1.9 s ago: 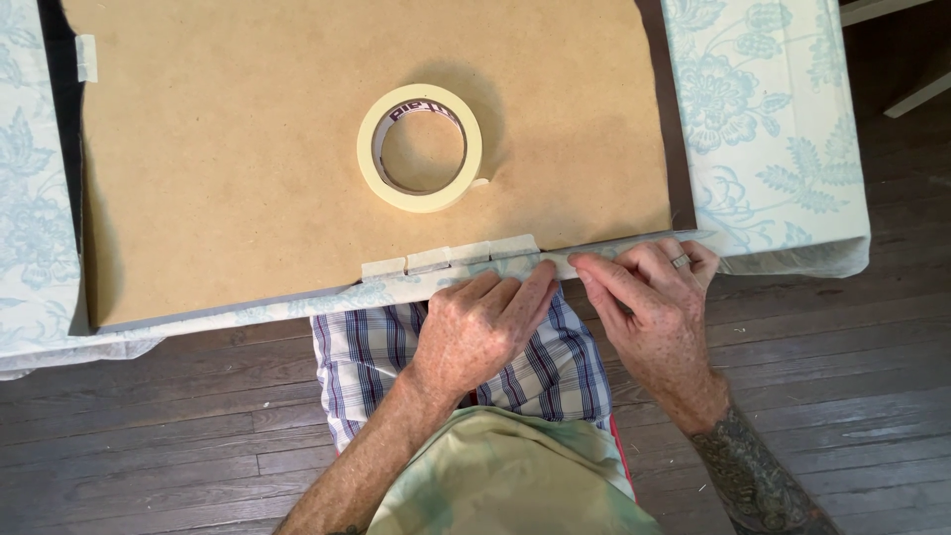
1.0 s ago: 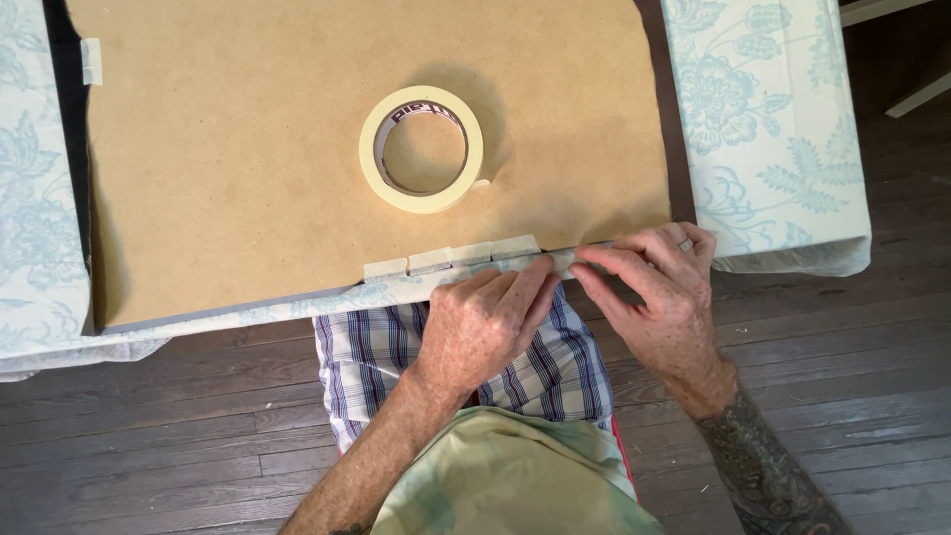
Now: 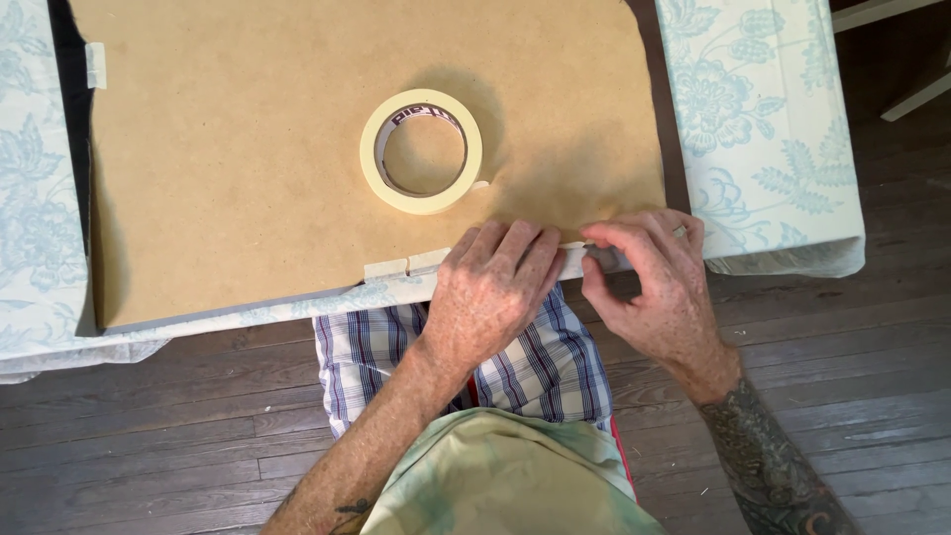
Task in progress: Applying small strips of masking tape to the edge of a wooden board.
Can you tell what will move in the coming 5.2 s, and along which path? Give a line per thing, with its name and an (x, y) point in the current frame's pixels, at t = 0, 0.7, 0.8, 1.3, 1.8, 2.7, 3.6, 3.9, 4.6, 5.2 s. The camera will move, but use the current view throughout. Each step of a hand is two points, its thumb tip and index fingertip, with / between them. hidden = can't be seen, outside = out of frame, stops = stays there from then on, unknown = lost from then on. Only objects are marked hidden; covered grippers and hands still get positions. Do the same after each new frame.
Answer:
small strip of masking tape: (571, 245) (570, 242) (572, 242) (556, 255) (553, 251) (553, 253) (560, 251) (560, 250) (560, 243) (555, 240)
left hand: (559, 246)/(555, 239) (539, 246)/(548, 234) (539, 246)/(551, 233) (526, 259)/(536, 230) (522, 261)/(532, 233) (524, 262)/(537, 236) (540, 249)/(539, 247) (540, 252)/(536, 246) (527, 253)/(530, 239) (550, 235)/(525, 229)
right hand: (577, 251)/(582, 229) (582, 246)/(578, 229) (586, 248)/(579, 229) (581, 277)/(578, 275) (570, 273)/(565, 270) (579, 270)/(572, 265) (577, 245)/(577, 243) (577, 248)/(581, 244) (567, 256)/(582, 248) (564, 257)/(578, 240)

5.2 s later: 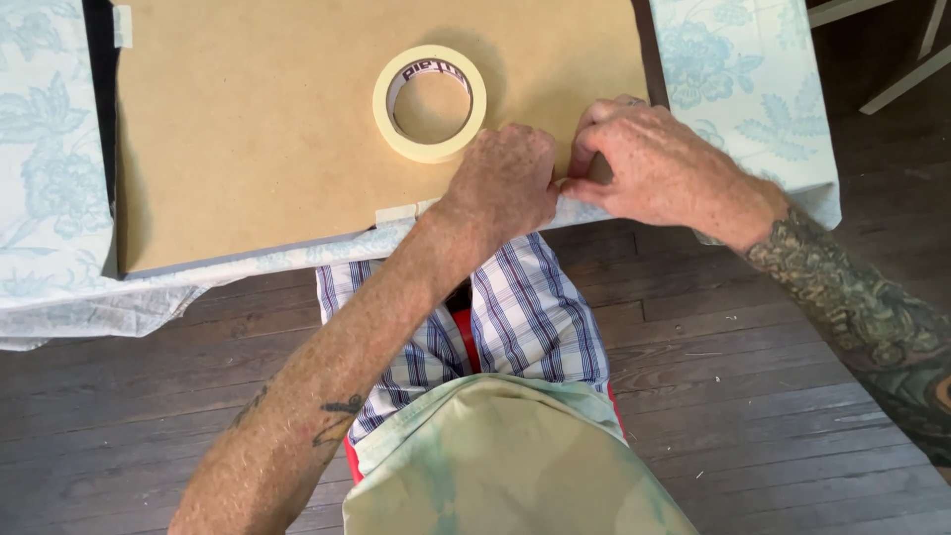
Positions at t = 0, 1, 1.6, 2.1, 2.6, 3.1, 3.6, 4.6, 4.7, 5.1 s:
roll of masking tape: (429, 103) (429, 103) (429, 103) (429, 103) (429, 103) (429, 103) (429, 103) (486, 95) (493, 90) (510, 97)
small strip of masking tape: hidden hidden hidden hidden hidden hidden hidden (555, 121) (573, 121) (614, 116)
left hand: (554, 183)/(530, 178) (541, 203)/(519, 151) (571, 201)/(548, 162) (528, 172)/(540, 186) (532, 198)/(531, 191) (529, 202)/(538, 187) (528, 177)/(532, 156) (520, 146)/(531, 127) (537, 127)/(555, 105) (575, 122)/(574, 114)
right hand: (568, 198)/(581, 184) (566, 199)/(581, 171) (581, 182)/(589, 165) (584, 192)/(591, 194) (562, 216)/(566, 195) (601, 189)/(594, 191) (607, 161)/(604, 143) (565, 131)/(565, 102) (590, 128)/(592, 99) (588, 123)/(595, 108)

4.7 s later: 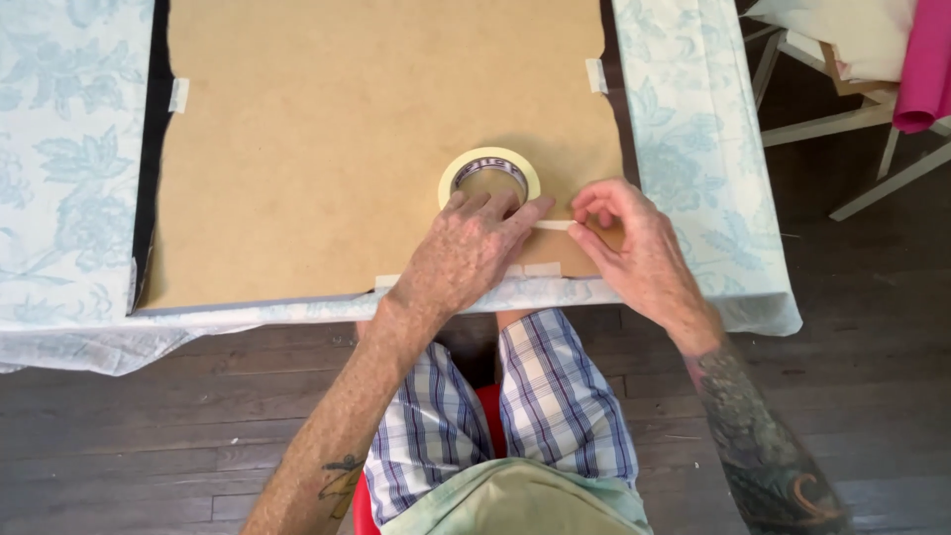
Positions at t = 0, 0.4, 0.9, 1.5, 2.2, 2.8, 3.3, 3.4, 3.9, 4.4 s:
small strip of masking tape: (556, 224) (589, 226) (588, 227) (623, 233) (630, 290) (605, 301) (582, 326) (581, 324) (580, 297) (577, 302)
left hand: (523, 227)/(540, 210) (556, 226)/(556, 219) (558, 221)/(553, 226) (546, 222)/(552, 209) (537, 258)/(546, 203) (604, 306)/(602, 299) (568, 345)/(564, 341) (567, 339)/(562, 336) (561, 299)/(563, 305) (559, 317)/(565, 316)
right hand: (570, 232)/(573, 209) (568, 229)/(574, 218) (570, 226)/(565, 225) (609, 242)/(619, 217) (628, 311)/(631, 261) (607, 321)/(603, 295) (595, 343)/(586, 335) (594, 338)/(585, 333) (594, 305)/(590, 301) (595, 308)/(587, 308)

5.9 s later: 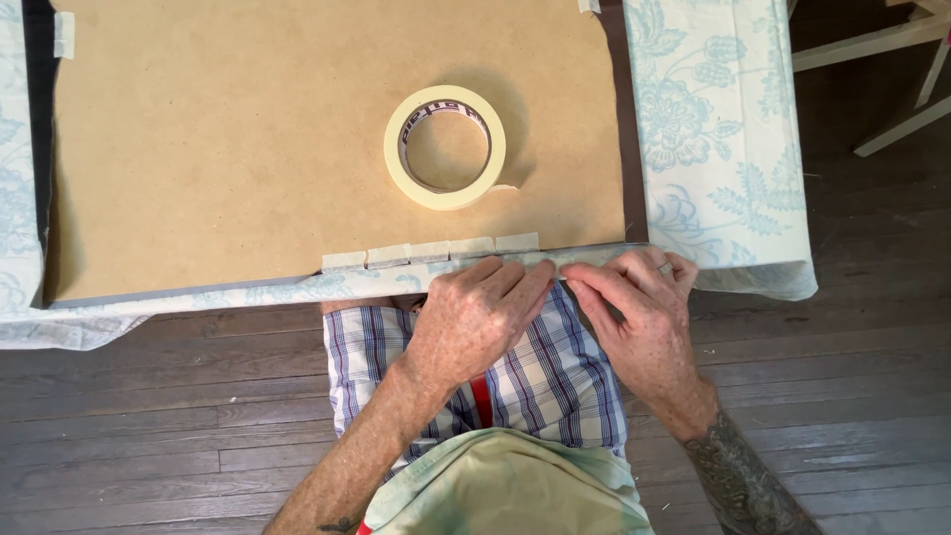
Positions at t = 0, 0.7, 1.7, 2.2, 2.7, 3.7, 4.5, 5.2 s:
small strip of masking tape: (559, 270) (555, 265) (558, 266) (560, 264) (561, 265) (561, 255) (564, 248) (568, 242)
left hand: (546, 280)/(548, 270) (542, 277)/(547, 267) (545, 283)/(551, 272) (544, 280)/(547, 265) (549, 281)/(548, 271) (557, 256)/(551, 247) (545, 247)/(549, 237) (541, 247)/(551, 234)
right hand: (574, 278)/(568, 270) (569, 276)/(559, 266) (580, 271)/(566, 263) (579, 271)/(571, 262) (585, 268)/(572, 258) (579, 264)/(573, 253) (571, 251)/(577, 243) (572, 239)/(580, 229)

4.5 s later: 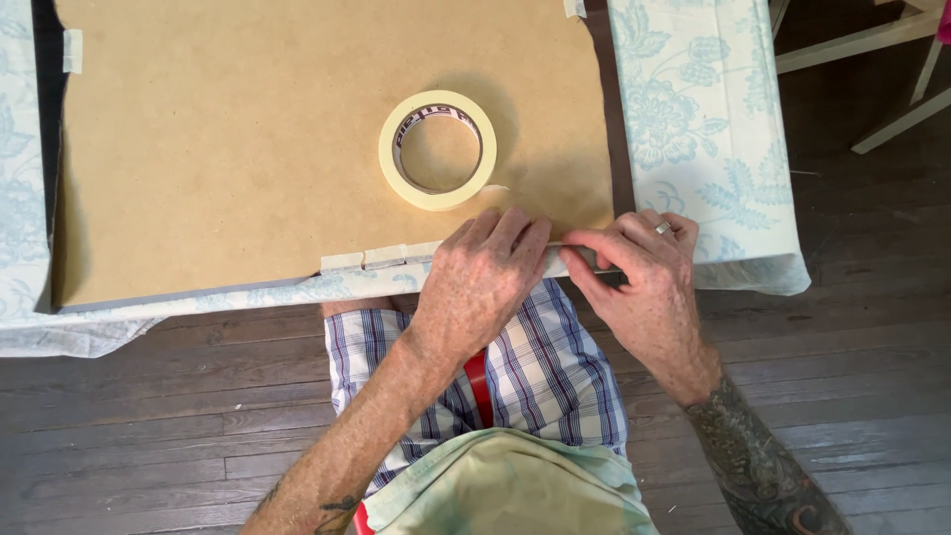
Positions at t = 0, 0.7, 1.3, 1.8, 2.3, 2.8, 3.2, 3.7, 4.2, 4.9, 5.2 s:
left hand: (538, 245)/(541, 235) (534, 245)/(543, 232) (539, 252)/(535, 244) (540, 249)/(530, 239) (534, 247)/(526, 240) (530, 242)/(525, 230) (534, 237)/(527, 227) (530, 224)/(525, 212) (536, 256)/(510, 224) (548, 233)/(529, 197) (518, 260)/(530, 248)
right hand: (563, 249)/(568, 240) (563, 237)/(570, 226) (568, 244)/(569, 244) (566, 245)/(581, 244) (563, 252)/(577, 240) (565, 249)/(573, 243) (562, 246)/(569, 246) (555, 257)/(584, 246) (557, 248)/(589, 202) (568, 242)/(589, 223) (586, 263)/(586, 256)

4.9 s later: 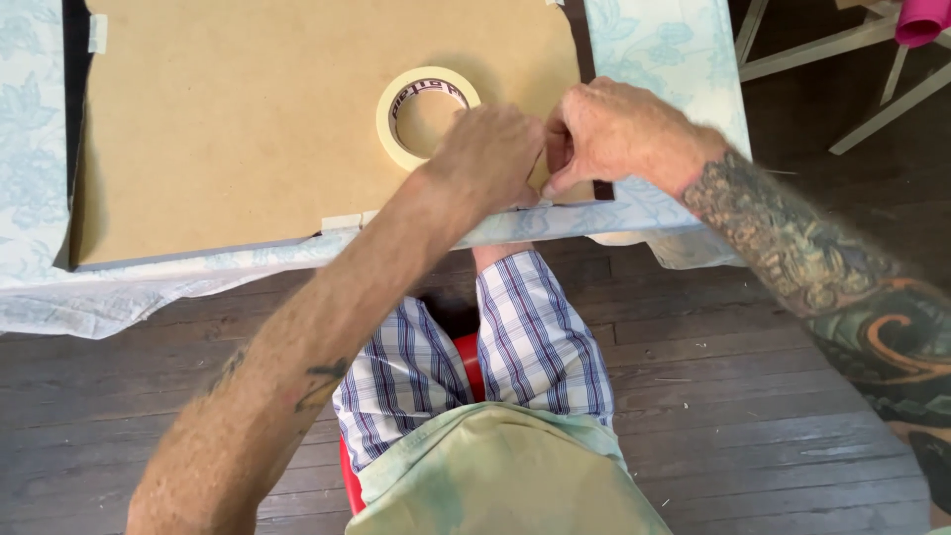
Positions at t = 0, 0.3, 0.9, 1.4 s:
left hand: (534, 197)/(516, 162) (504, 212)/(515, 201) (511, 238)/(513, 205) (511, 240)/(509, 204)
right hand: (550, 200)/(569, 180) (565, 212)/(566, 206) (530, 215)/(533, 219) (549, 212)/(554, 212)

